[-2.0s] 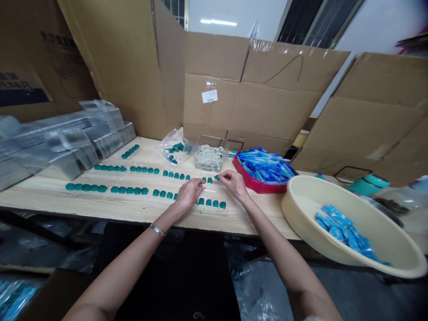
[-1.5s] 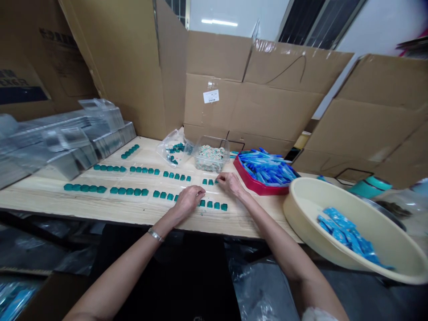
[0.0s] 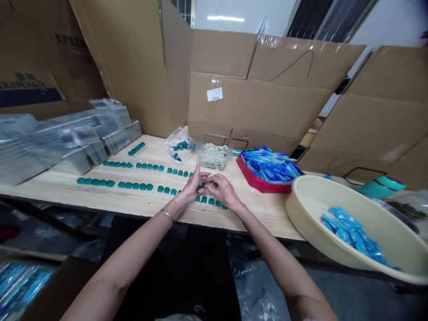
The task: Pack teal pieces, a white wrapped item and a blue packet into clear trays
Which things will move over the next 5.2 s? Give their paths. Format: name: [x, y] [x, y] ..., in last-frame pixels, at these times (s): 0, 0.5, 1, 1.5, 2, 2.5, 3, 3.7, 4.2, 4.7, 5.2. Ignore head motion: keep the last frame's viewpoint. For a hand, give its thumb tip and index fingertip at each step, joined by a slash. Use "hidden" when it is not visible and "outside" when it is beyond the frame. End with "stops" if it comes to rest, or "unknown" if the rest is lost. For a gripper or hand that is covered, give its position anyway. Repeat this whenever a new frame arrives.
teal piece: [203, 184] [212, 178] [214, 181] [215, 182] [226, 175] [224, 183] stops
teal piece: hidden hidden hidden hidden hidden hidden [196, 188] [210, 179] [209, 182] [209, 185] [232, 180]
left hand: [198, 165]/[211, 175] [213, 174]/[213, 176] [213, 181]/[216, 179] [213, 182]/[214, 180] [210, 186]/[210, 185] [205, 187]/[206, 189] [194, 172]/[200, 172] [210, 183]/[211, 175] [208, 186]/[211, 180] [207, 189]/[213, 183] [207, 194]/[209, 194]
right hand: [207, 186]/[205, 182] [214, 182]/[213, 176] [218, 181]/[217, 178] [216, 184]/[214, 179] [225, 178]/[225, 174] [226, 183]/[222, 184] [199, 191]/[195, 186] [214, 180]/[211, 182] [214, 186]/[208, 181] [213, 188]/[212, 183] [234, 181]/[232, 178]

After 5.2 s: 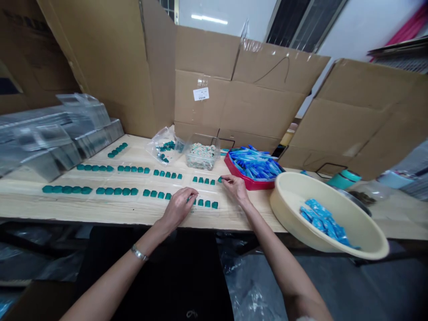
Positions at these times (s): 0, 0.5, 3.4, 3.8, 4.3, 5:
handful of teal pieces: hidden hidden hidden [160, 148] [179, 188] [183, 198]
left hand: [196, 195]/[198, 195] [194, 196]/[196, 197] [177, 145]/[177, 147] [162, 145]/[165, 144] [178, 178]/[181, 178] [182, 188]/[185, 188]
right hand: [222, 180]/[220, 178] [222, 184]/[218, 183] [240, 204]/[233, 197] [228, 202]/[223, 198] [195, 188]/[192, 184] [196, 198]/[196, 196]

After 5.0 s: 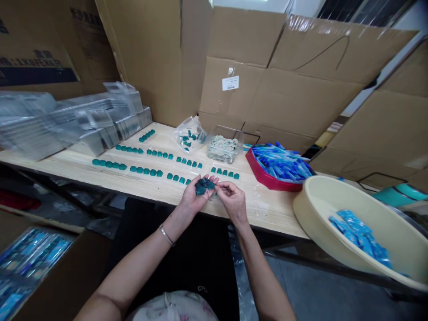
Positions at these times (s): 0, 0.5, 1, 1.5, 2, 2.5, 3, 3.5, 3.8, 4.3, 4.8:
handful of teal pieces: [203, 185] [212, 183] [213, 184] [214, 187] [223, 194] [225, 193] [218, 191] [220, 199] [220, 194] [219, 197] [216, 192]
teal piece: hidden [224, 178] [226, 181] [223, 186] [234, 194] [252, 191] [256, 184] [253, 183] [253, 184] stops
left hand: [203, 176]/[206, 176] [223, 183]/[222, 176] [223, 185]/[223, 181] [220, 189]/[223, 184] [231, 197]/[233, 192] [237, 197]/[235, 193] [231, 192]/[230, 193] [227, 185]/[233, 192] [222, 177]/[231, 190] [227, 184]/[228, 189] [229, 190]/[227, 189]
right hand: [216, 187]/[217, 185] [228, 182]/[228, 176] [231, 185]/[225, 182] [226, 187]/[223, 185] [234, 193]/[234, 191] [255, 192]/[252, 190] [260, 186]/[255, 183] [259, 186]/[252, 185] [235, 188]/[233, 185] [229, 187]/[228, 183] [231, 191]/[229, 186]

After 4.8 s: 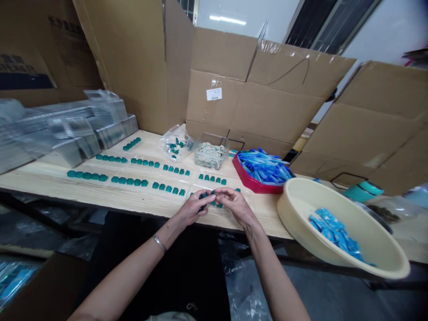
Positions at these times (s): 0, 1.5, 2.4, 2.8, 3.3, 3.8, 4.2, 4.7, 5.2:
handful of teal pieces: [203, 200] [210, 215] [210, 212] [210, 208] [206, 202] [207, 202] [207, 203] [208, 203] [209, 199]
teal piece: [213, 193] [223, 204] [236, 196] [229, 195] [216, 193] [216, 194] [219, 193] stops
left hand: [215, 196]/[213, 196] [222, 202]/[221, 206] [217, 198]/[223, 203] [212, 189]/[220, 200] [218, 195]/[217, 198] [217, 196]/[218, 196] [218, 195]/[220, 197] [219, 195]/[219, 200] [219, 196]/[218, 192]
right hand: [217, 197]/[215, 193] [223, 208]/[221, 201] [239, 197]/[235, 199] [220, 200]/[217, 197] [219, 194]/[220, 191] [219, 193]/[219, 191] [224, 193]/[222, 190] [221, 196]/[220, 192] [223, 196]/[221, 195]

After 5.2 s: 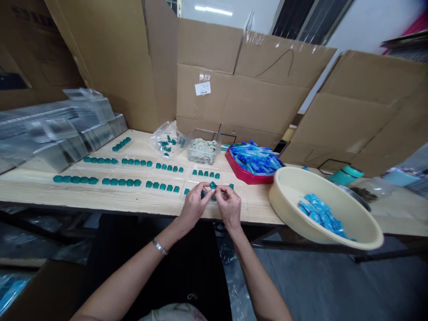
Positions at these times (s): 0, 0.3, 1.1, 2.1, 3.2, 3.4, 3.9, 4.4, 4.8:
handful of teal pieces: [203, 193] [203, 193] [203, 192] hidden [203, 205] [203, 205] [205, 205] [209, 201] [211, 197]
teal piece: [213, 185] [212, 187] [211, 187] [214, 190] [233, 194] [232, 194] [225, 196] [221, 193] [219, 194]
left hand: [212, 190]/[212, 186] [212, 190]/[216, 193] [210, 191]/[212, 189] [209, 193]/[210, 193] [214, 199]/[214, 202] [216, 200]/[216, 204] [217, 200]/[216, 204] [220, 196]/[219, 195] [217, 196]/[219, 193]
right hand: [216, 189]/[215, 189] [216, 192]/[213, 192] [214, 195]/[214, 188] [216, 194]/[213, 187] [238, 196]/[234, 192] [235, 195]/[231, 194] [230, 196]/[225, 193] [225, 195]/[221, 192] [225, 196]/[219, 191]

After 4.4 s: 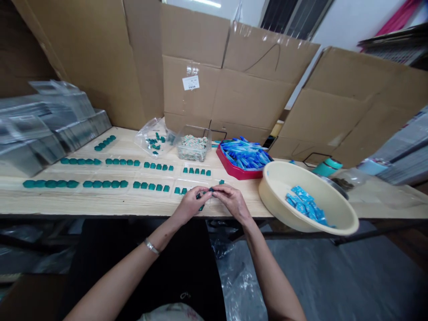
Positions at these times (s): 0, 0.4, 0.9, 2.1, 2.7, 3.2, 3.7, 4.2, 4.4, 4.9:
handful of teal pieces: [199, 199] [201, 195] hidden [209, 197] [204, 200] [200, 203] [199, 194] [196, 204] [206, 206] [224, 204]
teal piece: [211, 190] [209, 192] [212, 192] [223, 193] [221, 194] [222, 192] [223, 191] [223, 191] [223, 191] hidden
left hand: [210, 194]/[209, 193] [207, 194]/[210, 190] [209, 195]/[213, 191] [219, 194]/[219, 191] [215, 211]/[216, 210] [202, 185]/[208, 191] [198, 182]/[203, 186] [203, 191]/[206, 196] [213, 191]/[218, 198] [229, 188]/[233, 194]
right hand: [215, 192]/[211, 189] [215, 193]/[209, 189] [217, 194]/[213, 189] [228, 194]/[226, 188] [222, 195]/[219, 194] [219, 197]/[217, 192] [207, 194]/[204, 189] [241, 198]/[238, 189] [260, 215]/[254, 208] [227, 211]/[225, 207]

